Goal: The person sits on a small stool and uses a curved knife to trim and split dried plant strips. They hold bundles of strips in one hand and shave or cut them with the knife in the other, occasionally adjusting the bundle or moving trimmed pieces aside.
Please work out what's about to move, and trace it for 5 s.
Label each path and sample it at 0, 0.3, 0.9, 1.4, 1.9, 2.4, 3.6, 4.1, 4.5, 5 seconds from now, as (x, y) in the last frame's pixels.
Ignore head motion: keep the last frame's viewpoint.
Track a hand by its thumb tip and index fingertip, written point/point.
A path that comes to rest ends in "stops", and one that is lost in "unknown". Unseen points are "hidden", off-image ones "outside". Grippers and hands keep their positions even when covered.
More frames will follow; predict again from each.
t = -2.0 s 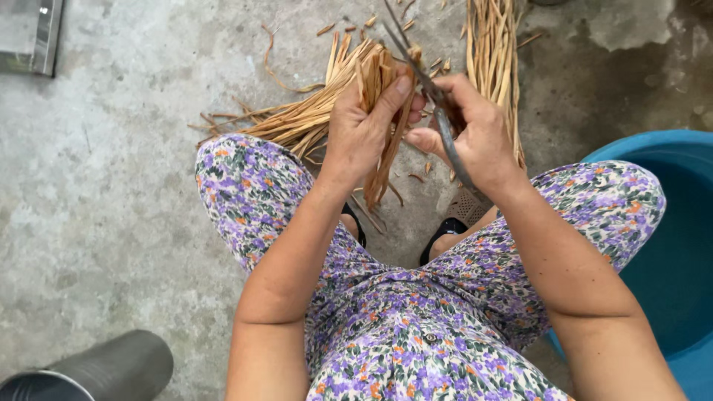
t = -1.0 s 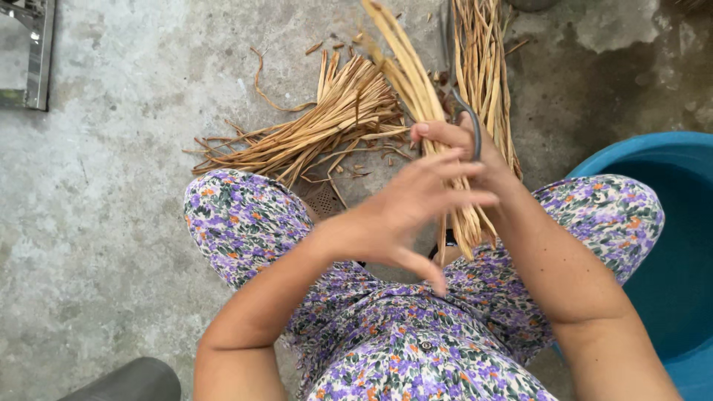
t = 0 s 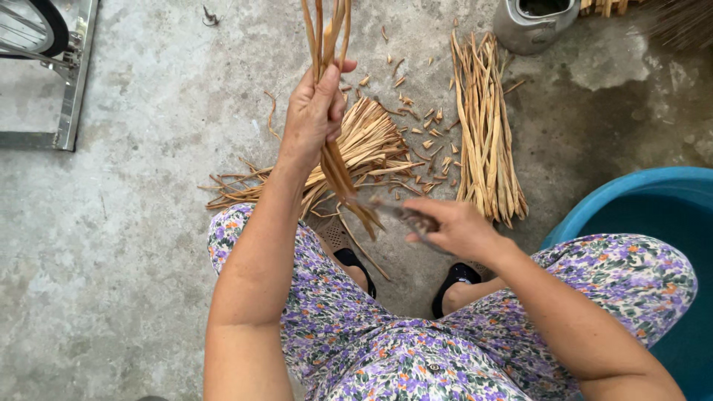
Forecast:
large dark metal scissors: (408, 216) (452, 152) (447, 141) (440, 147) (449, 139) (460, 135) (430, 117) (367, 193) (394, 191) (508, 140)
bundle of dried plant strips: (328, 117) (355, 116) (385, 130) (371, 124) (382, 131) (360, 126) (298, 134) (327, 140) (356, 127) (495, 146)
left hand: (330, 69)/(351, 69) (367, 107)/(378, 98) (395, 142)/(391, 129) (377, 130)/(385, 119) (387, 144)/(387, 125) (368, 137)/(365, 115) (297, 109)/(326, 114) (282, 77)/(319, 98) (268, 28)/(281, 44) (313, 87)/(291, 58)
right hand: (406, 240)/(404, 200) (438, 196)/(451, 147) (428, 179)/(452, 138) (429, 186)/(443, 147) (430, 173)/(445, 139) (438, 167)/(449, 132) (404, 149)/(408, 130) (346, 218)/(354, 187) (371, 198)/(380, 181) (493, 146)/(504, 141)

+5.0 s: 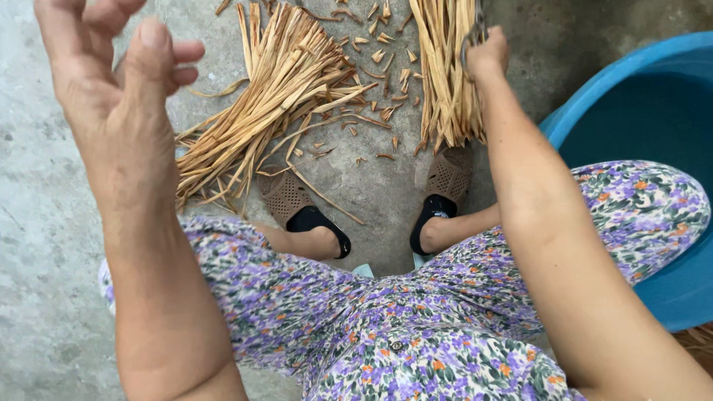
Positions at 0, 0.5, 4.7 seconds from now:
large dark metal scissors: (479, 27) (466, 41) hidden
left hand: (155, 42)/outside (180, 109)/(141, 81) (284, 165)/(281, 169)
right hand: (461, 40)/(474, 29) (443, 56)/(469, 46) unknown

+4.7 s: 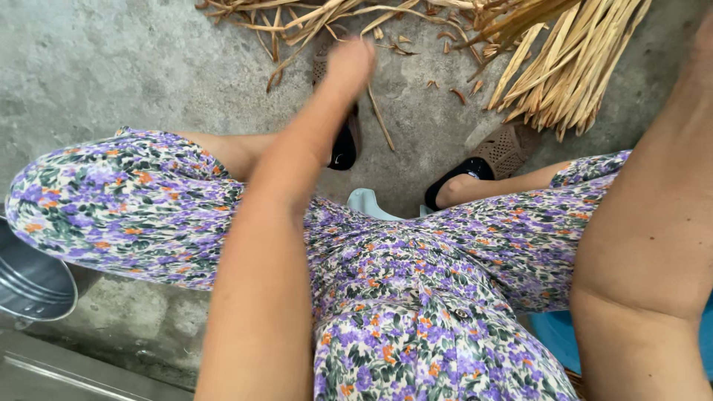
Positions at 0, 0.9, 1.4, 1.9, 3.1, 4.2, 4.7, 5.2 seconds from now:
large dark metal scissors: hidden (610, 6) outside outside outside outside outside outside
bundle of dried plant strips: hidden (499, 15) outside outside outside outside outside outside

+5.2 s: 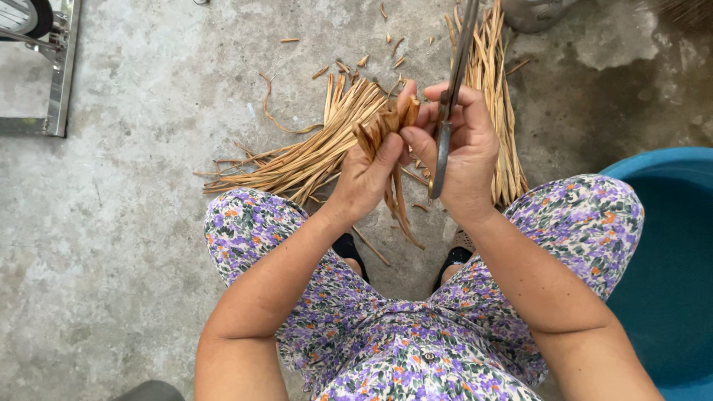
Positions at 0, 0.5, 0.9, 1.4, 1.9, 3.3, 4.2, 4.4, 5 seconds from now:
large dark metal scissors: (448, 100) (451, 101) (413, 126) (409, 127) (413, 124) (475, 82) (497, 80) (491, 82) (473, 78)
bundle of dried plant strips: (388, 147) (383, 153) (361, 145) (362, 146) (368, 144) (371, 149) (369, 137) (373, 143) (362, 143)
left hand: (399, 133)/(406, 86) (404, 146)/(398, 125) (373, 120)/(378, 112) (382, 127)/(383, 119) (382, 118)/(386, 108) (389, 125)/(386, 117) (400, 140)/(389, 126) (405, 139)/(399, 131) (394, 126)/(390, 117)
right hand: (404, 131)/(429, 96) (409, 134)/(431, 98) (392, 176)/(411, 115) (388, 176)/(408, 118) (390, 167)/(404, 121) (429, 124)/(440, 83) (427, 122)/(457, 73) (424, 129)/(453, 72) (412, 127)/(437, 76)

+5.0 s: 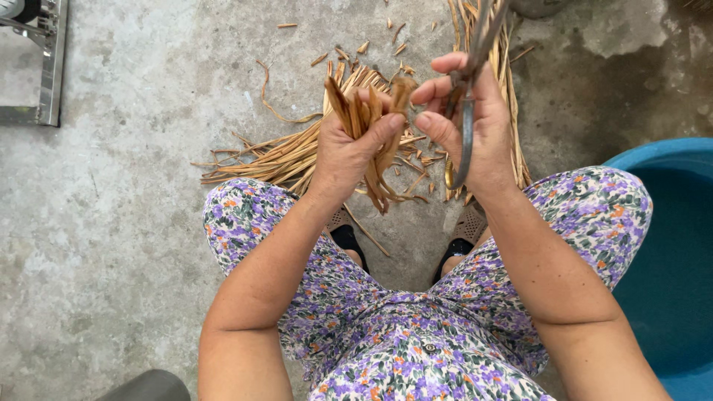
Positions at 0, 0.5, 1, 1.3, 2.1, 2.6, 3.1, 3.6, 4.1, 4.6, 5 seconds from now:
large dark metal scissors: (470, 74) (411, 107) (407, 110) (414, 116) (447, 74) (457, 75) (408, 113) (399, 111) (396, 115) (423, 110) (396, 115)
left hand: (398, 118)/(393, 109) (367, 96)/(368, 87) (382, 103)/(373, 92) (378, 99)/(380, 96) (404, 137)/(398, 92) (391, 114)/(388, 99) (370, 98)/(368, 83) (368, 102)/(366, 96) (367, 101)/(365, 95) (370, 87)/(374, 78) (367, 98)/(376, 84)
right hand: (415, 119)/(438, 72) (385, 155)/(414, 97) (383, 156)/(413, 103) (391, 142)/(406, 111) (405, 114)/(423, 78) (414, 113)/(430, 75) (389, 153)/(400, 105) (377, 158)/(400, 103) (373, 153)/(397, 107) (384, 141)/(401, 109) (370, 142)/(383, 114)

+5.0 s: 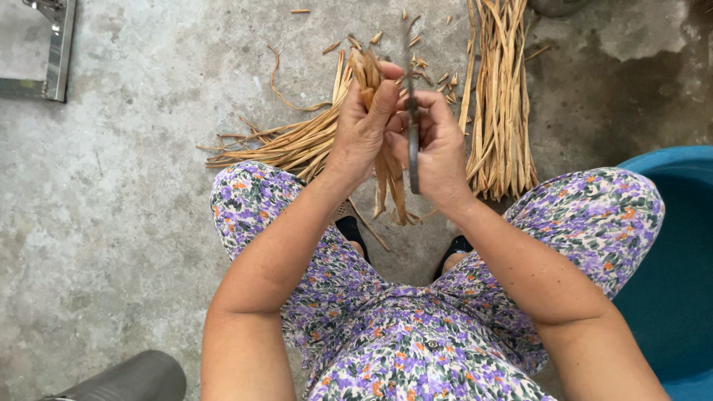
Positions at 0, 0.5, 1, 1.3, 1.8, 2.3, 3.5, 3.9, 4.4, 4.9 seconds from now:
large dark metal scissors: (412, 107) (458, 76) (443, 87) (417, 102) (413, 108) (435, 91) (373, 179) (372, 185) (439, 96) (445, 98)
bundle of dried plant strips: (379, 128) (378, 130) (365, 120) (365, 118) (367, 118) (303, 89) (345, 121) (305, 83) (332, 85) (333, 88)
left hand: (385, 88)/(394, 74) (409, 134)/(410, 83) (391, 95)/(384, 86) (390, 92)/(382, 81) (388, 93)/(381, 83) (294, 41)/(305, 45) (327, 48)/(339, 33) (295, 34)/(317, 23) (335, 74)/(362, 73) (342, 83)/(364, 85)
right hand: (383, 134)/(399, 106) (425, 123)/(426, 95) (411, 123)/(425, 93) (392, 143)/(417, 98) (390, 138)/(409, 116) (410, 113)/(413, 108) (371, 195)/(372, 167) (376, 206)/(372, 174) (423, 139)/(439, 91) (426, 136)/(439, 94)

